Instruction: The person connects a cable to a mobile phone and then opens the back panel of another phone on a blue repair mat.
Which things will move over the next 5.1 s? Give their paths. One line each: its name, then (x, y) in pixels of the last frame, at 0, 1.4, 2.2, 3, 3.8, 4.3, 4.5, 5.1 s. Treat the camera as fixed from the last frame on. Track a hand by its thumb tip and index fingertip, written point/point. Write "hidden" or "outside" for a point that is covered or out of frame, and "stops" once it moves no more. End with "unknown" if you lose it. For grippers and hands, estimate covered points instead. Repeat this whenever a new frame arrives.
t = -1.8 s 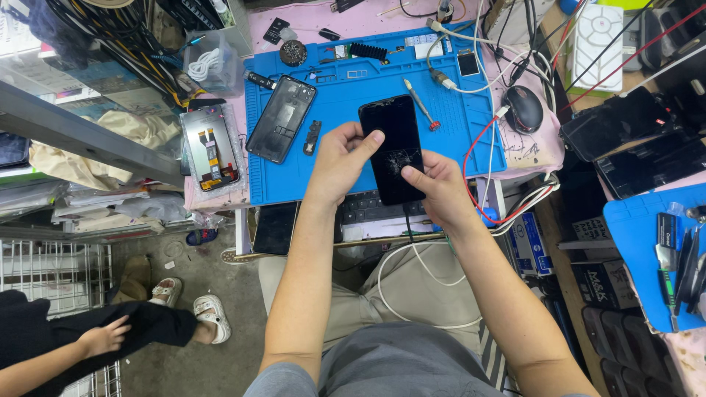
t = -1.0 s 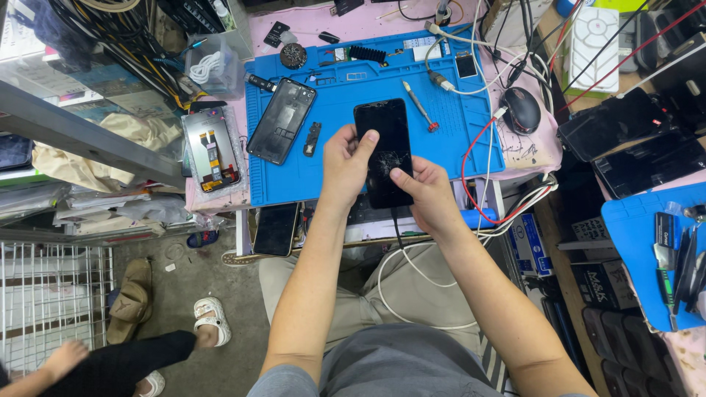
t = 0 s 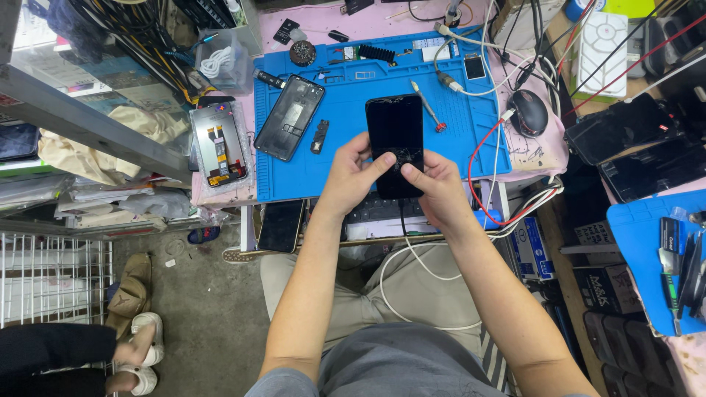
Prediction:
opened phone body with circuit board: (396, 147) (375, 133) (372, 136) (377, 141) (383, 146) (381, 144) (376, 140) (366, 137)
white charging cable with black plug: (405, 232) (406, 193) (403, 182) (398, 183) (394, 212) (381, 215) (364, 226) (364, 226)
left hand: (391, 157)/(391, 137) (350, 133)/(363, 110) (371, 144)/(355, 131) (365, 124)/(366, 118) (368, 123)/(366, 115) (362, 125)/(363, 114) (361, 117)/(363, 113) (233, 147)/(194, 140)
right hand: (405, 168)/(399, 151) (400, 184)/(402, 172) (395, 182)/(403, 174) (390, 177)/(399, 176) (388, 215)/(395, 207) (377, 226)/(387, 209) (375, 192)/(384, 179) (384, 129)/(393, 133)

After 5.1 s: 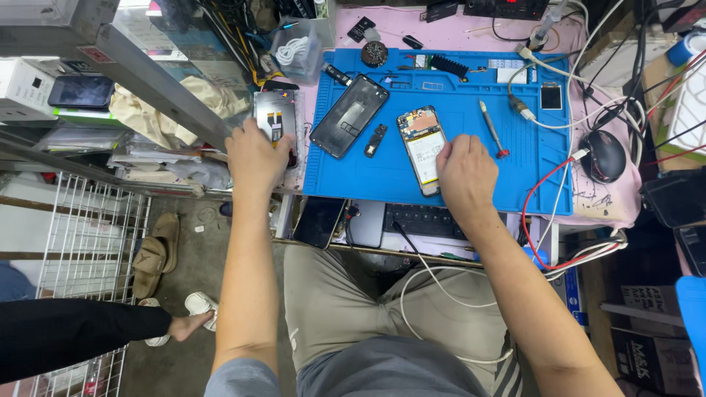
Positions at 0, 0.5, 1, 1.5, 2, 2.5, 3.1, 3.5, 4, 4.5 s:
white phone battery with yellow edges: (426, 158) (426, 158) (431, 171) (423, 162) (332, 120) (341, 126) stops
left hand: (290, 138)/(254, 125) (386, 153)/(383, 138) (449, 150)/(439, 149) (432, 137)/(423, 144) (318, 103)/(309, 85) (402, 128)/(397, 124) (405, 142)/(405, 126) (424, 137)/(420, 126) (421, 132)/(416, 119) (112, 191)/(93, 172)
right hand: (445, 146)/(454, 151) (443, 148)/(451, 148) (431, 199)/(451, 166) (428, 202)/(451, 158) (428, 200)/(450, 156) (429, 200)/(449, 155) (430, 200)/(449, 155) (430, 199)/(449, 155) (431, 199)/(444, 154) (463, 179)/(461, 177)

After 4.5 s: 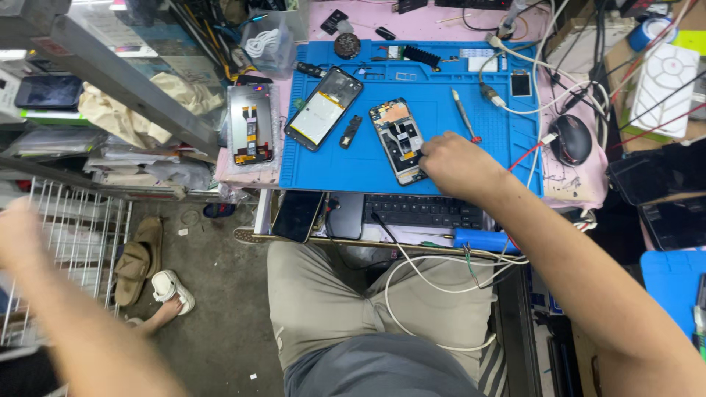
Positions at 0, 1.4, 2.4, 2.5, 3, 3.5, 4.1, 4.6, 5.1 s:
opened phone body with circuit board: (400, 141) (400, 137) (410, 154) (405, 158) (396, 152) (399, 151) (401, 151) (381, 154) (374, 162)
left hand: (86, 194)/(65, 174) (410, 186)/(405, 172) (386, 173)/(388, 155) (390, 162)/(400, 145) (404, 178)/(364, 117) (405, 173)/(367, 113) (401, 174)/(363, 118) (379, 173)/(339, 115) (362, 185)/(326, 119)
right hand: (435, 170)/(434, 169) (424, 189)/(424, 149) (412, 190)/(427, 159) (415, 194)/(424, 163) (415, 211)/(420, 171) (427, 200)/(424, 179) (425, 200)/(435, 177) (410, 213)/(436, 171) (402, 227)/(438, 174)

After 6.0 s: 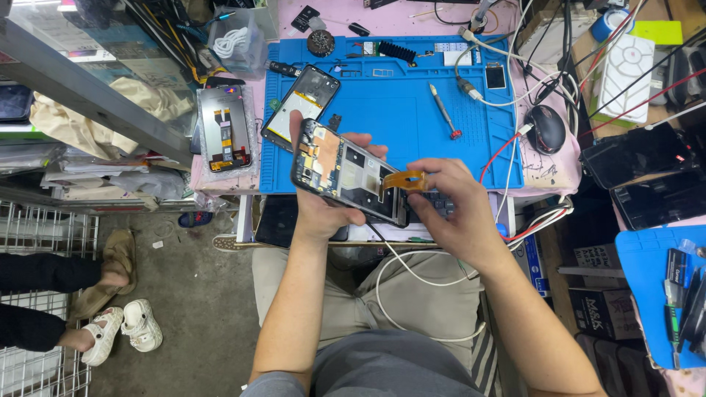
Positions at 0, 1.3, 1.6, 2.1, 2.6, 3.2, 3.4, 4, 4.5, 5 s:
opened phone body with circuit board: (349, 172) (372, 185) (358, 174) (359, 163) (373, 149) (426, 110) (428, 135) (413, 139) (412, 138) (411, 133)
cracked phone screen panel: hidden hidden hidden hidden (324, 153) (351, 153) (362, 121) (356, 124) stops
left hand: (360, 222)/(293, 112) (390, 237)/(323, 128) (366, 217)/(311, 114) (362, 205)/(317, 111) (328, 174)/(293, 113) (323, 131)/(355, 119) (356, 103)/(349, 87) (237, 135)/(184, 118) (231, 134)/(189, 129) (248, 130)/(198, 126)
right hand: (412, 201)/(419, 190) (414, 207)/(421, 190) (439, 170)/(441, 168) (386, 236)/(401, 146) (392, 221)/(422, 137) (420, 169)/(462, 116) (421, 172)/(460, 129) (405, 181)/(440, 139) (409, 180)/(442, 138) (403, 174)/(439, 134)

